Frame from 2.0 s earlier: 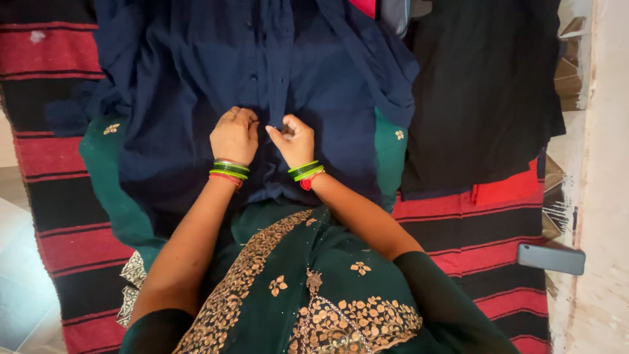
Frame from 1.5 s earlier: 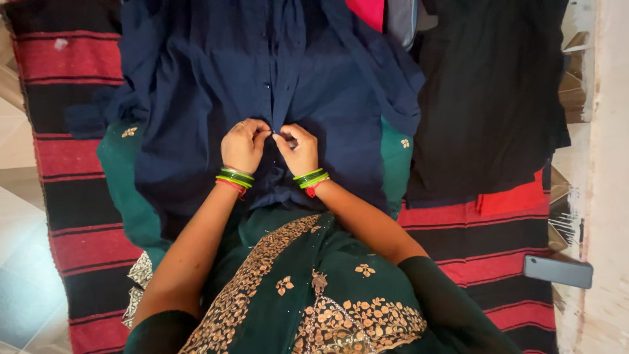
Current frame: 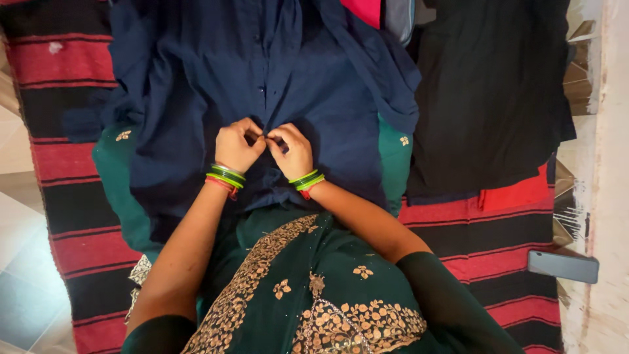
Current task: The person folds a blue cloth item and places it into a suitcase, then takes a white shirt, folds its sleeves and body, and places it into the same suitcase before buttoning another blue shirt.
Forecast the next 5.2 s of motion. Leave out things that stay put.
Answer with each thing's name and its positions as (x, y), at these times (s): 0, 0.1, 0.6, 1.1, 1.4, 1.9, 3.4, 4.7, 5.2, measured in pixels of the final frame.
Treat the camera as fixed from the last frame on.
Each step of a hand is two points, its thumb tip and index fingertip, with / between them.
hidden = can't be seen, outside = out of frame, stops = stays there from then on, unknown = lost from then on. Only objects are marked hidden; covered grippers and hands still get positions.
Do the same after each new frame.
navy blue button-up shirt: (265, 86) (267, 87) (266, 88) (267, 89) (263, 85) (272, 86) (278, 101) stops
left hand: (263, 137)/(258, 134) (263, 136)/(258, 134) (261, 139)/(257, 130) (266, 135)/(258, 124) (256, 135)/(254, 125) (164, 147)/(145, 146) (275, 126)/(271, 117) (273, 129)/(264, 128) (270, 129)/(262, 125)
right hand: (268, 139)/(270, 136) (270, 139)/(271, 136) (273, 139)/(273, 134) (275, 139)/(271, 130) (289, 136)/(287, 124) (365, 138)/(366, 124) (288, 126)/(301, 112) (283, 131)/(285, 125) (283, 129)/(284, 126)

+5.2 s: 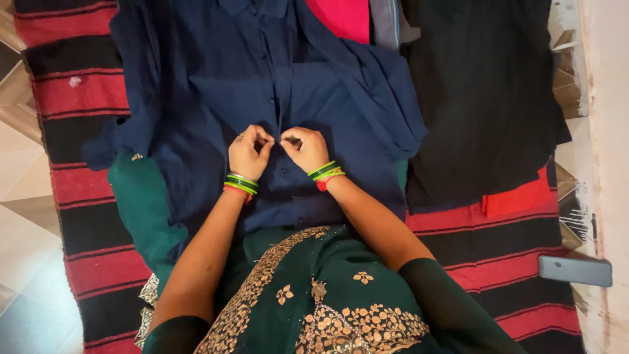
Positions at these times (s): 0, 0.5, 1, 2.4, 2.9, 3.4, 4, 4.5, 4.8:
navy blue button-up shirt: (277, 118) (278, 117) (278, 121) (275, 119) (285, 133) (291, 135) (284, 122) (283, 126) (281, 126)
left hand: (271, 141)/(263, 138) (275, 148)/(264, 138) (273, 148)/(263, 140) (276, 162)/(276, 141) (297, 208)/(296, 181) (299, 207)/(300, 184) (273, 119)/(272, 118) (272, 127)/(271, 127) (269, 127)/(270, 125)
right hand: (283, 141)/(284, 138) (281, 144)/(284, 141) (279, 148)/(286, 145) (285, 155)/(291, 143) (296, 164)/(294, 146) (293, 127)/(298, 123) (286, 128)/(290, 128) (283, 131)/(286, 128) (287, 131)/(283, 127)

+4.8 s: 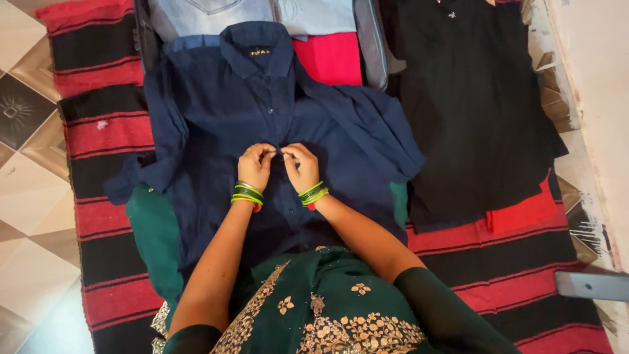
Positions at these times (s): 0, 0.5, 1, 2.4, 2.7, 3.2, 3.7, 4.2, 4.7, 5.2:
navy blue button-up shirt: (281, 149) (282, 152) (281, 153) (278, 142) (278, 146) (288, 163) (289, 151) (294, 175) (297, 187) (294, 182)
left hand: (271, 152)/(272, 150) (278, 156)/(273, 154) (274, 154)/(269, 148) (282, 173)/(275, 145) (282, 175)/(275, 148) (189, 178)/(159, 169) (199, 187)/(176, 170) (192, 251)/(176, 226) (250, 192)/(239, 170) (283, 160)/(281, 147)
right hand: (286, 153)/(283, 149) (282, 155)/(285, 154) (282, 153)/(284, 153) (284, 172)/(281, 154) (286, 170)/(284, 154) (376, 137)/(391, 132) (396, 130)/(393, 134) (406, 166)/(408, 168) (349, 164)/(353, 145) (298, 154)/(301, 146)

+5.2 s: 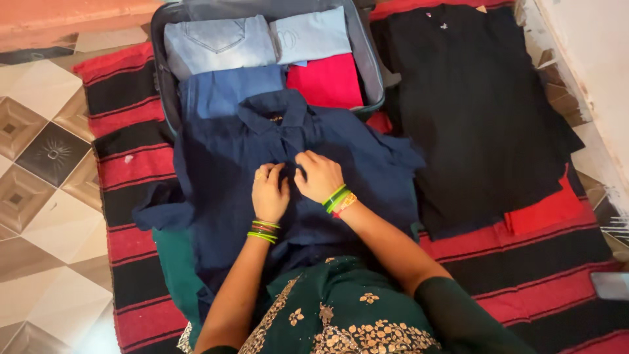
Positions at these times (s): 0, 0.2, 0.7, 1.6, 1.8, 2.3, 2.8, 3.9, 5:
left hand: (284, 177)/(282, 165) (287, 176)/(285, 167) (283, 174)/(281, 174) (286, 179)/(285, 178) (286, 180)/(285, 178) (288, 181)/(285, 178) (287, 179)/(282, 179) (290, 177)/(286, 178) (266, 158)/(265, 143)
right hand: (297, 170)/(299, 163) (303, 171)/(308, 167) (296, 175)/(302, 173) (295, 181)/(297, 178) (294, 182)/(296, 180) (291, 182)/(296, 181) (294, 179)/(296, 177) (295, 174)/(294, 165) (292, 146)/(286, 142)

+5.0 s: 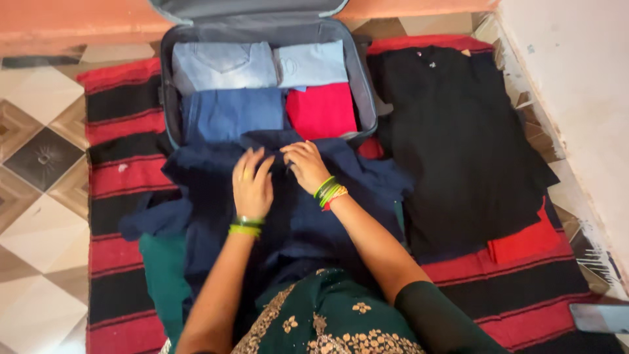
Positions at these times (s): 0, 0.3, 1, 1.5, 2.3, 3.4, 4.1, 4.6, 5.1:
left hand: (268, 175)/(269, 160) (272, 168)/(276, 159) (274, 165)/(274, 157) (273, 162)/(274, 156) (279, 175)/(274, 159) (273, 169)/(275, 160) (274, 165)/(274, 161) stops

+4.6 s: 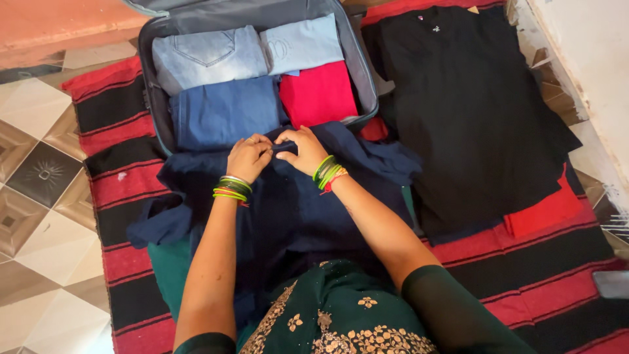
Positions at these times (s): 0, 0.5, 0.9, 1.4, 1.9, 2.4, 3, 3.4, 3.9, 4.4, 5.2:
left hand: (271, 152)/(270, 151) (270, 153)/(270, 149) (272, 160)/(271, 151) (272, 159)/(267, 150) (277, 157)/(264, 149) (278, 160)/(264, 151) (289, 212)/(312, 197) (285, 209)/(285, 190) (277, 220)/(272, 216) (292, 219)/(289, 216) (292, 217)/(290, 215)
right hand: (279, 157)/(281, 144) (279, 156)/(281, 146) (280, 152)/(281, 143) (282, 158)/(280, 143) (415, 195)/(419, 174) (431, 171)/(434, 160) (365, 144)/(360, 94) (301, 205)/(302, 180) (312, 218)/(305, 209) (312, 213)/(309, 207) (300, 222)/(303, 219)

